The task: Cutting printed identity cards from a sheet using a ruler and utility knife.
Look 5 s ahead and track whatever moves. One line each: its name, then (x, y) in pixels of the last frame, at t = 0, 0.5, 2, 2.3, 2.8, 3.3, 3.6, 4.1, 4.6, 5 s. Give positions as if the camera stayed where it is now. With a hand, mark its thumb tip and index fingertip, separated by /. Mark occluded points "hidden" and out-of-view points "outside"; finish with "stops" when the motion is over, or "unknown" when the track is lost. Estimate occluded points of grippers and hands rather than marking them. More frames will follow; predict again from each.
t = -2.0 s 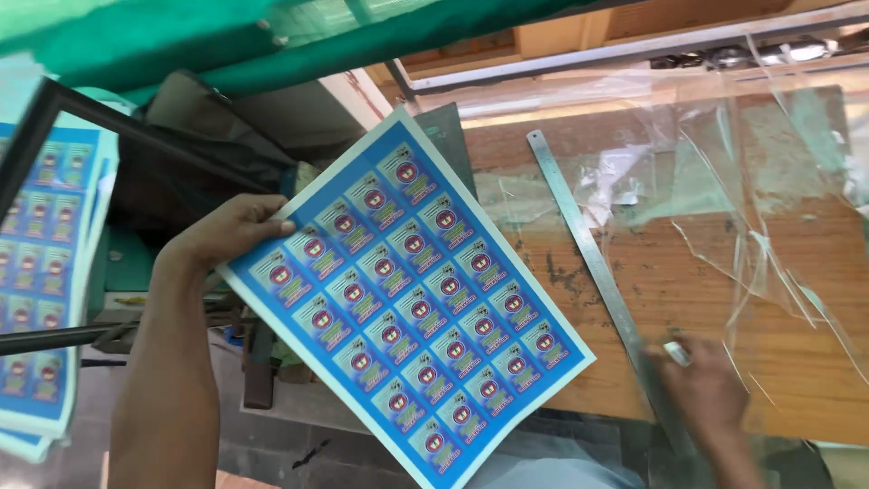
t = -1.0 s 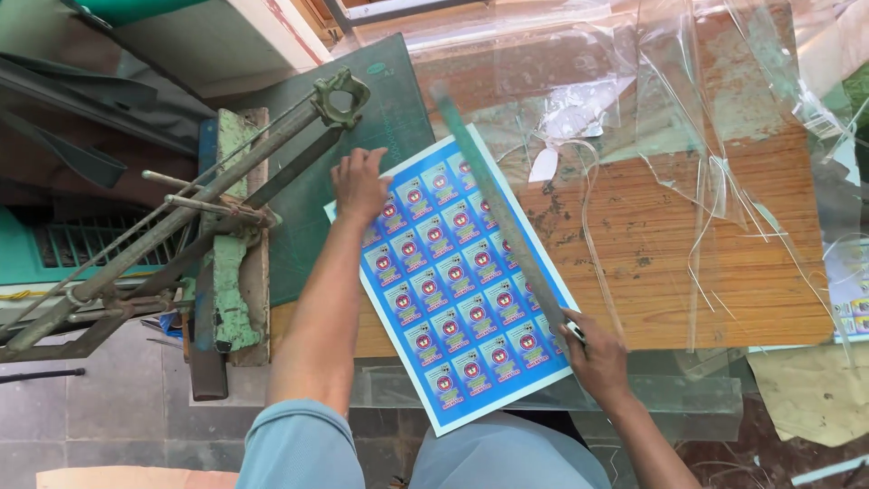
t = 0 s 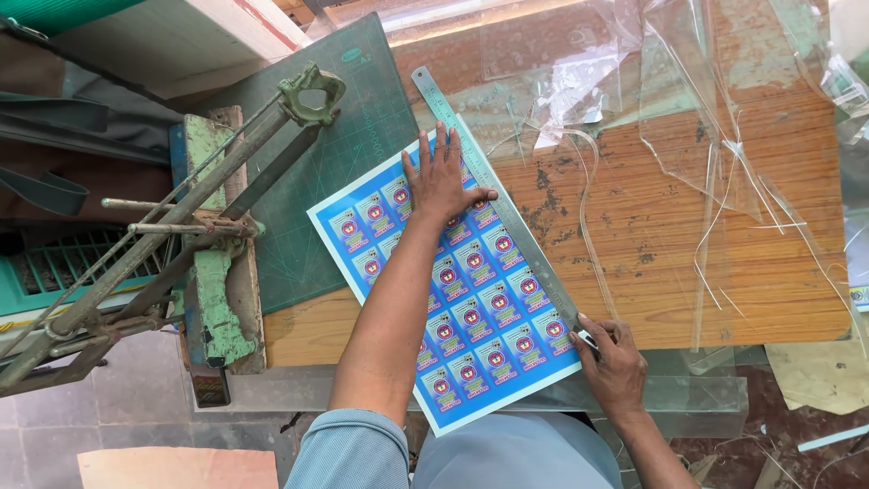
long steel ruler: (505, 217) (504, 212) (505, 198) stops
white utility knife: (588, 340) (595, 336) (563, 222) (498, 134) (473, 102) hidden hidden hidden hidden (534, 183)
left hand: (500, 201)/(453, 130) (500, 205)/(454, 129) (500, 202)/(447, 123) (500, 200)/(446, 121) (498, 200)/(447, 118) (497, 198)/(445, 117) (495, 196)/(445, 115) (486, 190)/(446, 118) (494, 199)/(443, 123) (495, 180)/(455, 132)
right hand: (570, 340)/(579, 317) (570, 336)/(583, 317) (560, 237)/(559, 216) (504, 138)/(486, 141) (475, 122)/(480, 101) (461, 125)/(453, 103) (463, 124)/(452, 99) (482, 150)/(470, 122) (501, 189)/(491, 160) (561, 95)/(565, 45)

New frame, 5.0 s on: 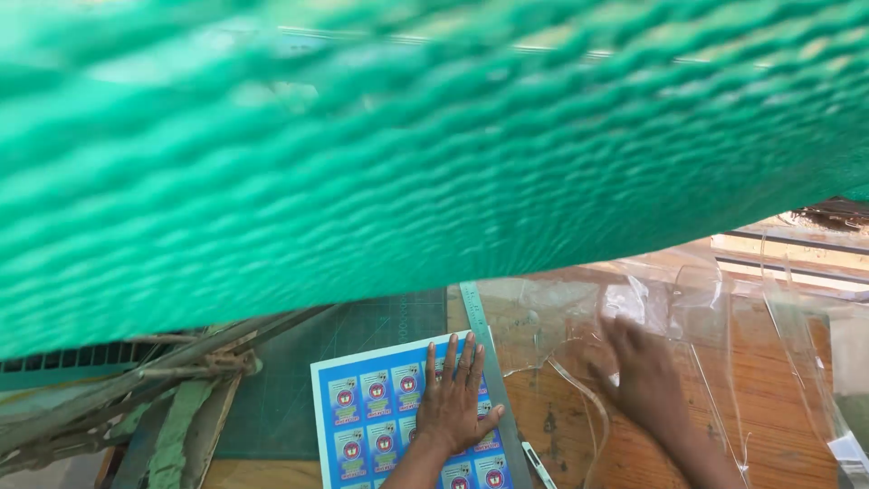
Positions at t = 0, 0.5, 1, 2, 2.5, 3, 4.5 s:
left hand: (501, 409)/(476, 346) (510, 415)/(486, 390) (504, 400)/(476, 342) (495, 363)/(468, 310) (497, 363)/(469, 309) (497, 375)/(468, 320) (498, 368)/(470, 317)
right hand: (590, 361)/(606, 317) (586, 242)/(592, 213) (574, 275)/(582, 249) (581, 156)/(598, 128) (586, 155)/(599, 139) (661, 165)/(649, 155) (663, 157)/(651, 147)

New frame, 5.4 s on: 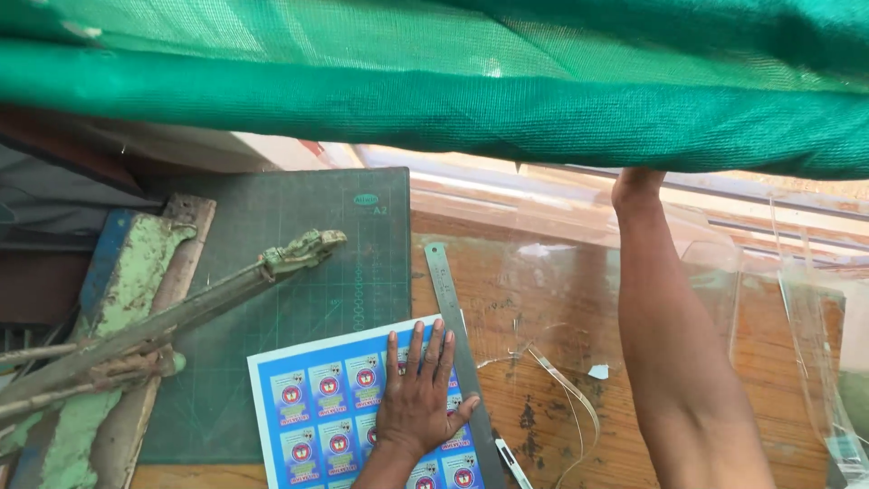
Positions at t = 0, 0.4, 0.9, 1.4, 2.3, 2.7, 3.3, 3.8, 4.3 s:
blue printed ID card sheet: (373, 435) (373, 435) (373, 435) (373, 435) (373, 435) (430, 445) outside outside outside
long steel ruler: (477, 414) (477, 414) (477, 414) (477, 414) (477, 414) (516, 421) outside outside outside
white utility knife: (513, 465) (513, 465) (513, 465) (513, 465) outside outside stops
left hand: (478, 398)/(446, 332) (482, 395)/(451, 333) (478, 400)/(445, 337) (482, 404)/(450, 337) (421, 438)/(391, 387) outside outside outside outside
right hand: (640, 128)/(646, 115) (511, 160)/(525, 196) (479, 205)/(505, 231) (497, 202)/(504, 192) outside/(599, 488) outside outside outside outside

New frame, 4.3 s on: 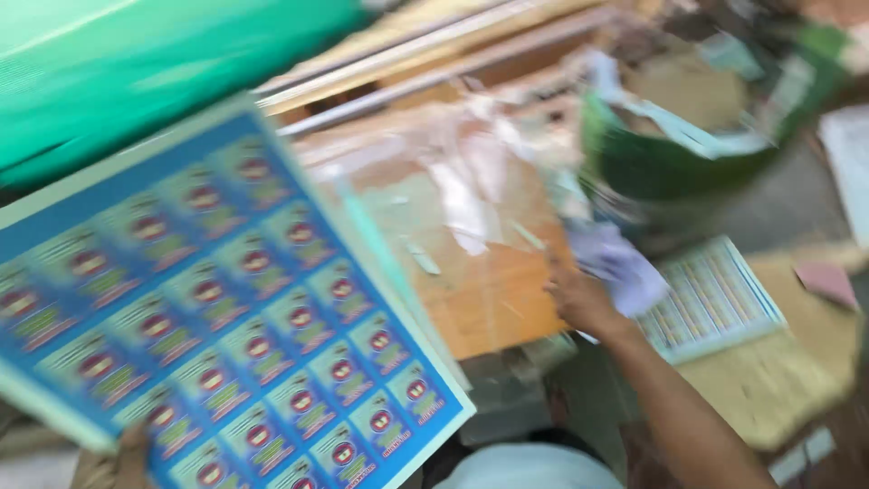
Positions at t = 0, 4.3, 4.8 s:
blue printed ID card sheet: outside outside (41, 408)
left hand: (179, 384)/(179, 367) outside outside

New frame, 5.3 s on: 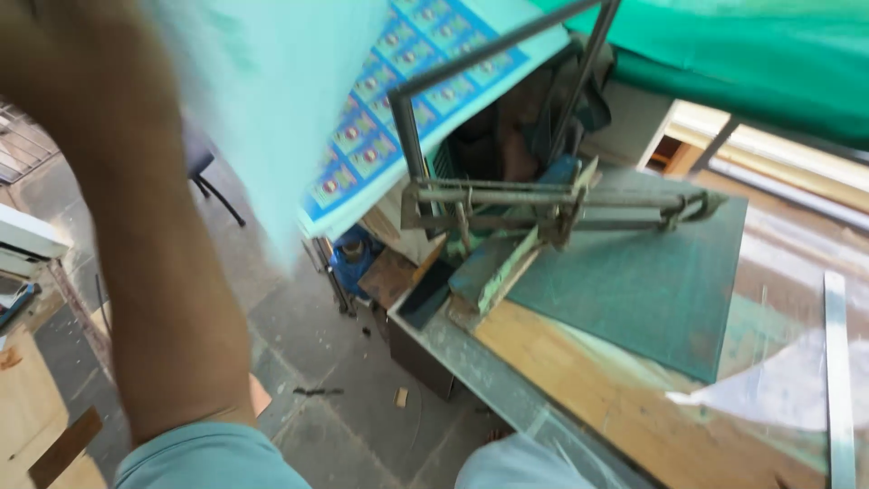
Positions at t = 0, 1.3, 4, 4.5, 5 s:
blue printed ID card sheet: (265, 95) (620, 334) (660, 337) (682, 369) (682, 369)
left hand: (243, 3)/(252, 19) (738, 373)/(719, 385) (657, 431)/(693, 408) outside outside
right hand: (762, 480)/(785, 450) (709, 414)/(729, 392) unknown

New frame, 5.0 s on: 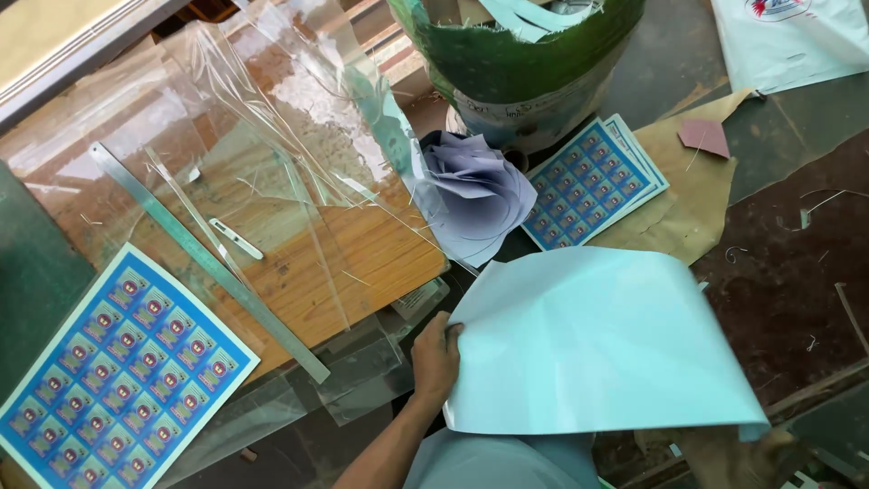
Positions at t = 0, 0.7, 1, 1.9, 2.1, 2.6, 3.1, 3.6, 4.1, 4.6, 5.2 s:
blue printed ID card sheet: (125, 380) (125, 380) (125, 380) (125, 380) (125, 380) (133, 461) (137, 449) (143, 417) (136, 414) stops
long steel ruler: (209, 261) (209, 261) (209, 261) (209, 261) (209, 261) (257, 295) (223, 299) (191, 329) (186, 320) stops
white glossy backing paper: (597, 346) (558, 291) (529, 268) hidden hidden hidden hidden hidden hidden hidden hidden
left hand: (461, 324)/(454, 324) (489, 322)/(474, 314) (493, 272)/(483, 264) (439, 376)/(434, 357) (293, 454)/(286, 441) (206, 484)/(163, 468) (193, 461)/(159, 439) (232, 335)/(188, 292) (234, 340)/(184, 291) stops

